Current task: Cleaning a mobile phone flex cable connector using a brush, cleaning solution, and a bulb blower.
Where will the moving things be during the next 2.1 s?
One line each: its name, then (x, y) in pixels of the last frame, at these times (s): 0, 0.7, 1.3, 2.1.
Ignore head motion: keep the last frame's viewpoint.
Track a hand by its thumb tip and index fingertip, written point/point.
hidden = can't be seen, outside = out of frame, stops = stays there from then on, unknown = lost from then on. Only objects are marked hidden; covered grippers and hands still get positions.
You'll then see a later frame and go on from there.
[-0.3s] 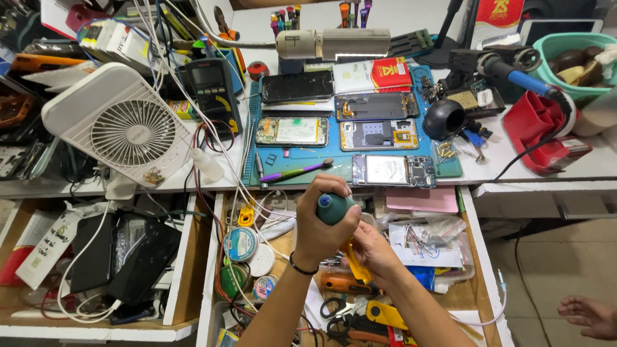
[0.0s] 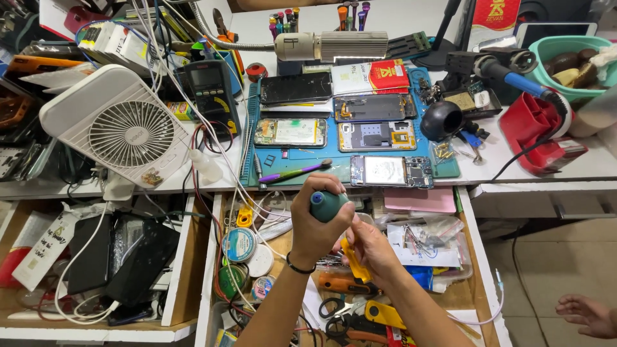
green rubber bulb blower: (326, 205) (317, 195) (333, 205) (322, 208)
left hand: (349, 203)/(337, 193) (325, 191)/(315, 171) (357, 206)/(344, 190) (344, 204)/(329, 207)
right hand: (354, 216)/(351, 241) (342, 231)/(330, 221) (338, 236)/(331, 231) (341, 238)/(328, 214)

